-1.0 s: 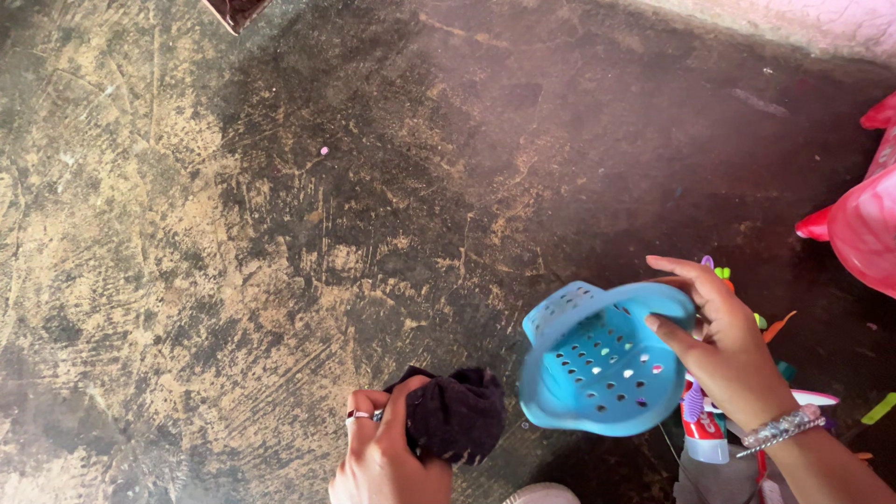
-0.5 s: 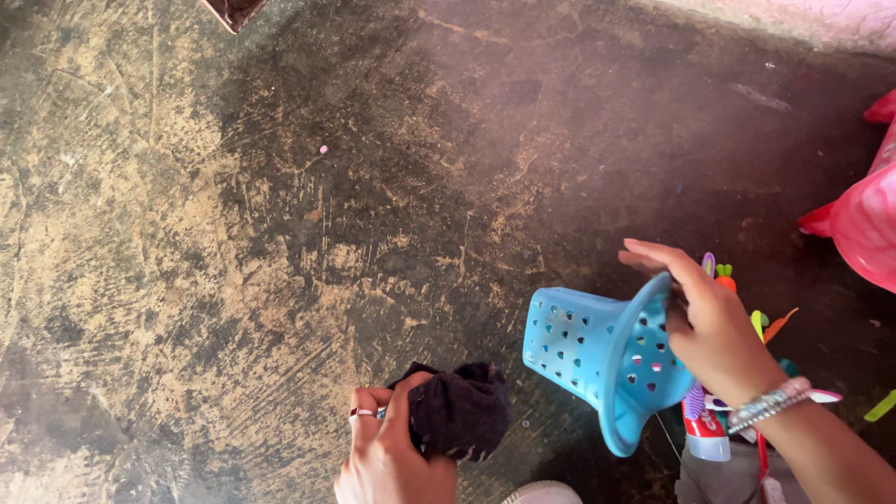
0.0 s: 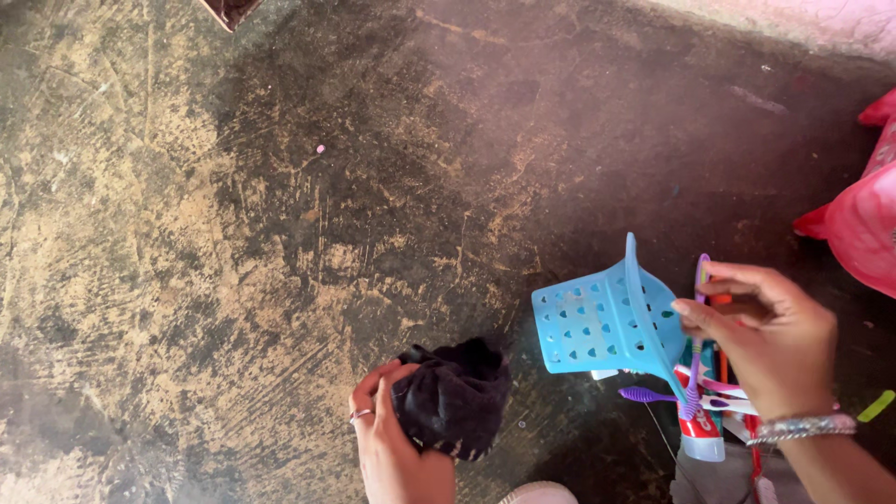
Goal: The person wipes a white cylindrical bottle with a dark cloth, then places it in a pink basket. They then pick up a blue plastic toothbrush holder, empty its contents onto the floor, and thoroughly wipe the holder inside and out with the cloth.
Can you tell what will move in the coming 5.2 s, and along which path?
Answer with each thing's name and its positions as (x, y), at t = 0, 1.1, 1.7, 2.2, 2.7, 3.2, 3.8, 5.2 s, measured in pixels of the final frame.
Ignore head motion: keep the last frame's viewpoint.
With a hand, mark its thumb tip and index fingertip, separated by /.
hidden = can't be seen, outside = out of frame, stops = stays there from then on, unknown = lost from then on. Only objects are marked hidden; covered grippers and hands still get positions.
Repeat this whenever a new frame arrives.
blue plastic toothbrush holder: (610, 322) (528, 340) (524, 333) (520, 328) (532, 326) (503, 338) (516, 326) (524, 315)
dark cloth: (452, 399) (488, 378) (480, 351) (493, 328) (502, 330) (366, 343) (378, 350) (490, 329)
left hand: (455, 405)/(409, 361) (532, 416)/(534, 380) (498, 372)/(498, 335) (489, 329)/(493, 302) (479, 311)/(474, 295) (324, 340)/(314, 319) (341, 384)/(307, 325) (513, 373)/(510, 327)
right hand: (689, 302)/(694, 269) (545, 366)/(532, 344) (531, 356)/(519, 334) (522, 337)/(510, 310) (528, 331)/(527, 307) (528, 330)/(525, 306) (534, 334)/(531, 311) (525, 323)/(518, 302)

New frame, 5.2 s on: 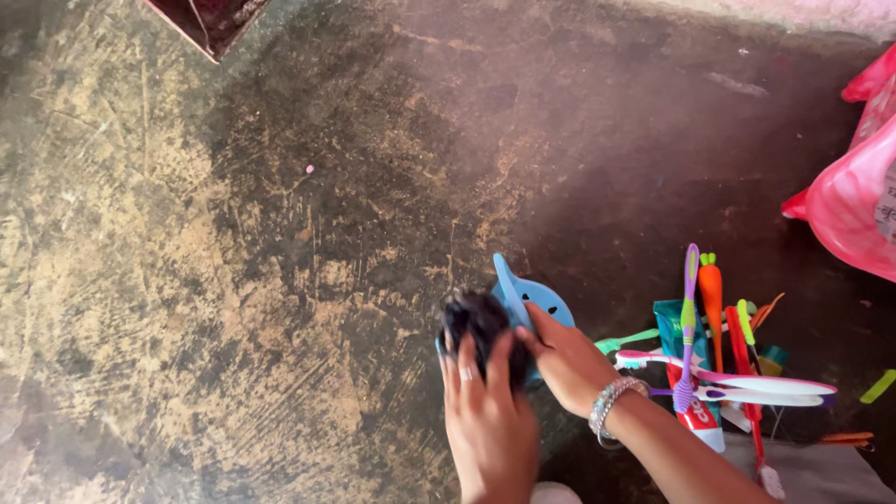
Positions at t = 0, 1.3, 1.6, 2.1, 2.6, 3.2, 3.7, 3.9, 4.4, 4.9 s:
blue plastic toothbrush holder: (518, 319) (504, 329) (518, 335) (515, 342) (511, 347) (530, 312) stops
dark cloth: (483, 336) (503, 374) (463, 343) (453, 365) (419, 373) (526, 380) (515, 373) (466, 356) (488, 366) (523, 360)
left hand: (509, 379)/(502, 332) (526, 416)/(528, 393) (483, 387)/(483, 367) (471, 406)/(473, 385) (421, 391)/(421, 374) (537, 423)/(526, 353) (538, 408)/(527, 356) (497, 378)/(483, 337) (510, 387)/(495, 349) (530, 375)/(511, 344)
right hand: (519, 328)/(512, 307) (535, 336)/(530, 314) (527, 331)/(515, 315) (531, 338)/(519, 320) (537, 345)/(529, 327) (555, 330)/(539, 316) (549, 327)/(533, 313) stops

